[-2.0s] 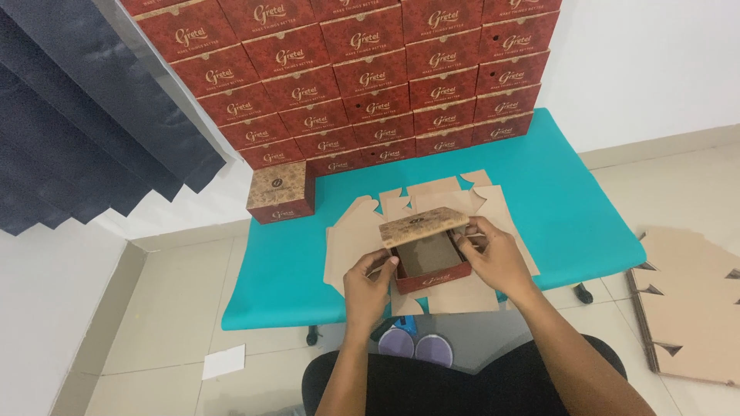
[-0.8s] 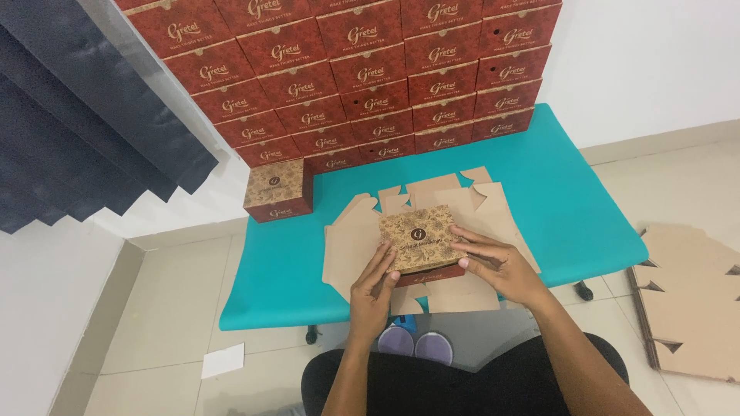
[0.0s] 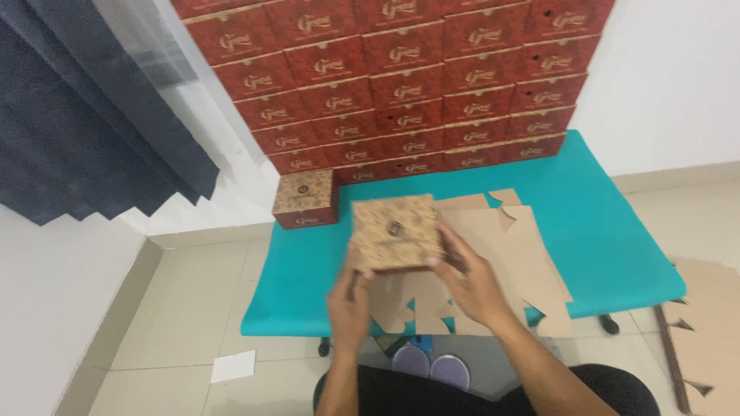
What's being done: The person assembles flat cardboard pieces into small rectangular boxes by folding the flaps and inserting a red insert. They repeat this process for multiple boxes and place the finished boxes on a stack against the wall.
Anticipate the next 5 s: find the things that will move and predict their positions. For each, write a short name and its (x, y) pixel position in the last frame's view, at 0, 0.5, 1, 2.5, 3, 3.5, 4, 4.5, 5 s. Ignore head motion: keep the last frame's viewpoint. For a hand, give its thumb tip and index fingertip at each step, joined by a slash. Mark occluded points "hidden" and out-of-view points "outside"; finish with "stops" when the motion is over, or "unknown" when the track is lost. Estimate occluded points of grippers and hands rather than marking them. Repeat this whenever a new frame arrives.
red cardboard box with patterned tan lid: (397, 235) (298, 181) stops
foldable red and tan cardboard box: (480, 248) (480, 248) (480, 248) (480, 248) (466, 267) (470, 255) (475, 252) (482, 250) (470, 251)
left hand: (368, 273)/(352, 245) (270, 190)/(264, 181) (266, 187)/(267, 179) (351, 252)/(344, 231) (409, 316)/(403, 283) (429, 286)/(429, 286) (457, 280)/(451, 276) (460, 293)/(474, 274) (440, 273)/(447, 267)
right hand: (430, 261)/(434, 224) (312, 186)/(326, 169) (308, 181)/(322, 165) (413, 250)/(406, 218) (494, 283)/(493, 288) (477, 267)/(469, 276) (471, 261)/(456, 262) (484, 281)/(471, 257) (546, 315)/(519, 289)

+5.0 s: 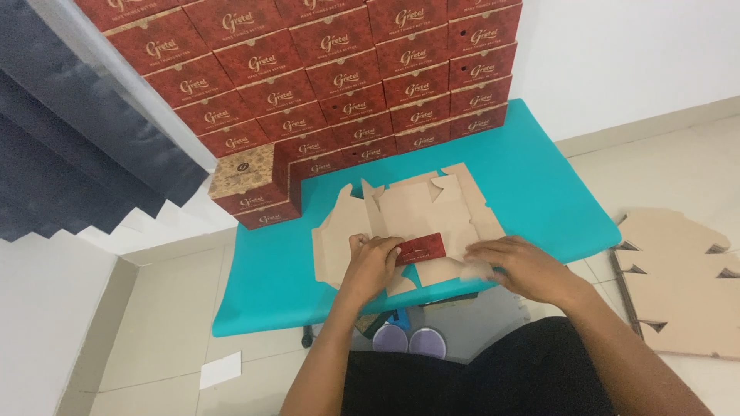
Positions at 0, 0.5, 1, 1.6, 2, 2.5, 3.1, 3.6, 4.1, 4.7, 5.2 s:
foldable red and tan cardboard box: (409, 224) (411, 221) (412, 218) (413, 223) (413, 221) (415, 219) (413, 220) (413, 219) (425, 203) (421, 226) (403, 229)
left hand: (396, 250)/(404, 243) (406, 251)/(415, 250) (407, 252)/(416, 249) (405, 254)/(413, 252) (408, 254)/(413, 253) (410, 253)/(415, 252) (411, 253)/(415, 252) (410, 253)/(414, 251) (387, 235)/(397, 216) (413, 275)/(419, 271) (377, 275)/(380, 271)
right hand: (492, 275)/(467, 254) (432, 241)/(427, 240) (429, 254)/(418, 245) (451, 238)/(442, 238) (446, 240)/(441, 238) (443, 235)/(442, 235) (443, 245)/(442, 244) (440, 251)/(443, 248) (424, 252)/(425, 247) (456, 257)/(434, 243) (445, 281)/(425, 267)

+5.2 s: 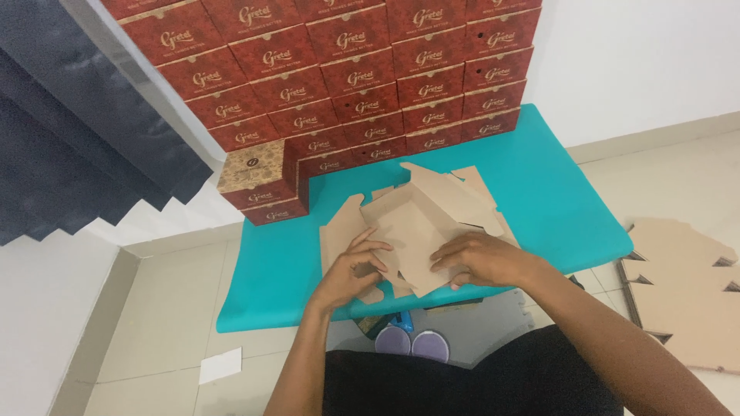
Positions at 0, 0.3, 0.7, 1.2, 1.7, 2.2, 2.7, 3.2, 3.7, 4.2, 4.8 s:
foldable red and tan cardboard box: (416, 231) (405, 228) (400, 224) (399, 220) (405, 218) (404, 222) (404, 220) (405, 218) (405, 219) (411, 223) (408, 214)
left hand: (384, 276)/(387, 273) (376, 277)/(377, 273) (372, 270)/(372, 264) (373, 246)/(370, 248) (396, 259)/(403, 237) (391, 252)/(395, 244) (395, 251)/(399, 245) (398, 254)/(405, 249) (398, 253)/(405, 245) (396, 261)/(396, 247) (361, 175)/(362, 181)
right hand: (452, 285)/(432, 271) (433, 258)/(429, 261) (426, 242)/(421, 245) (416, 236)/(411, 238) (417, 234)/(407, 237) (463, 253)/(449, 254) (434, 236)/(427, 234) (428, 242)/(420, 237) (429, 242)/(423, 238) (475, 230)/(462, 224) (477, 183)/(495, 160)

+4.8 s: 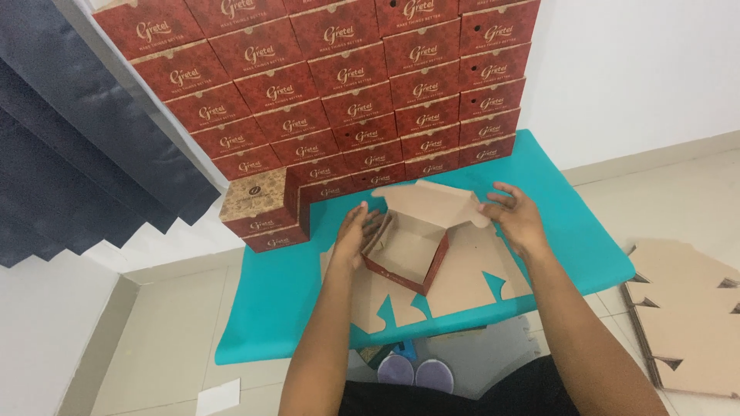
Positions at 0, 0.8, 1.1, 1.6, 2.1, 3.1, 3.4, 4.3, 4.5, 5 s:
left hand: (363, 201)/(364, 206) (356, 221)/(357, 219) (373, 248)/(368, 239) (380, 261)/(372, 256) (376, 257)/(375, 239) (378, 269)/(373, 247) (382, 268)/(377, 248) (390, 268)/(369, 239) (383, 264)/(366, 234) (393, 274)/(386, 247)
right hand: (478, 207)/(495, 185) (445, 201)/(443, 185) (438, 224)/(436, 207) (447, 256)/(439, 223) (428, 257)/(421, 235) (432, 273)/(428, 245) (431, 271)/(427, 251) (423, 237)/(419, 231) (422, 223)/(418, 219) (438, 195)/(434, 194)

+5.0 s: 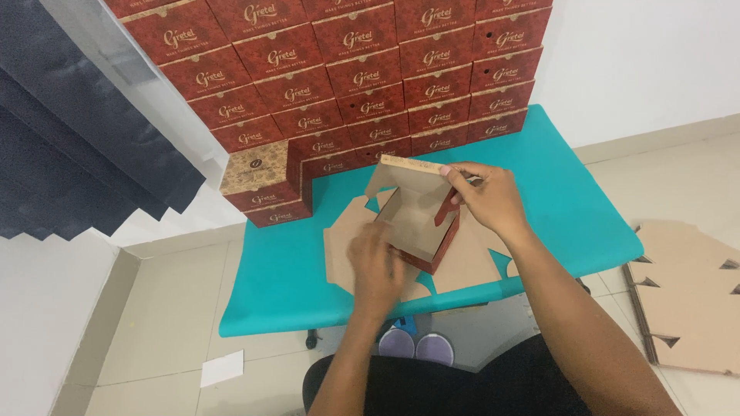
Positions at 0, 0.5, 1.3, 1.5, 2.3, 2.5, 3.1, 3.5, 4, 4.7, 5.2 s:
foldable red and tan cardboard box: (417, 217) (415, 218) (415, 222) (413, 221) (418, 224) (427, 223) (430, 227) (453, 224) (474, 205) (460, 219) (450, 222)
left hand: (398, 252)/(391, 225) (435, 260)/(444, 253) (437, 260)/(447, 252) (436, 261)/(443, 253) (386, 225)/(379, 207) (399, 233)/(386, 202) (399, 246)/(391, 219) (426, 257)/(413, 224) (414, 218)/(405, 191) (443, 229)/(433, 201) (436, 219)/(426, 207)
right hand: (447, 172)/(443, 171) (446, 183)/(443, 179) (439, 201)/(433, 194) (431, 237)/(427, 221) (457, 205)/(450, 198) (466, 203)/(460, 192) (465, 203)/(460, 188) (415, 226)/(412, 202) (440, 234)/(438, 207) (459, 209)/(451, 199) (455, 198)/(444, 188)

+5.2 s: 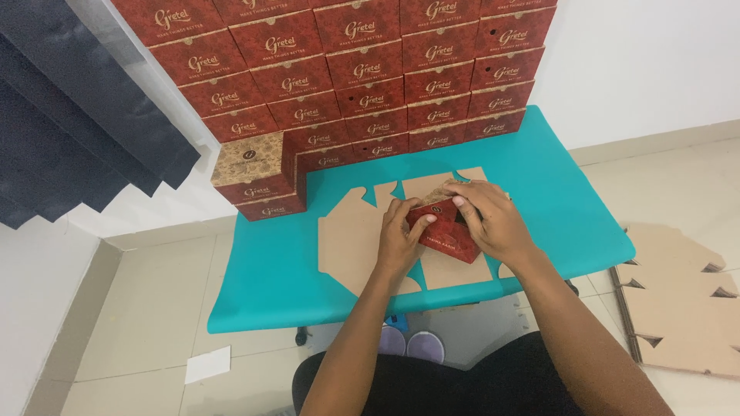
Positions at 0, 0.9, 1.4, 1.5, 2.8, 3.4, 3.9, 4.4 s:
foldable red and tan cardboard box: (449, 220) (452, 206) (454, 207) (454, 208) (412, 244) stops
left hand: (435, 216)/(424, 204) (428, 210)/(418, 206) (446, 226)/(427, 214) (446, 230)/(429, 216) (414, 274)/(379, 221) (402, 280)/(385, 240) (390, 257)/(387, 239) (392, 273)/(392, 250)
right hand: (455, 196)/(444, 185) (466, 228)/(474, 199) (470, 229)/(469, 217) (472, 230)/(472, 224) (453, 225)/(446, 199) (444, 261)/(436, 234) (447, 248)/(439, 233) (447, 257)/(438, 246)

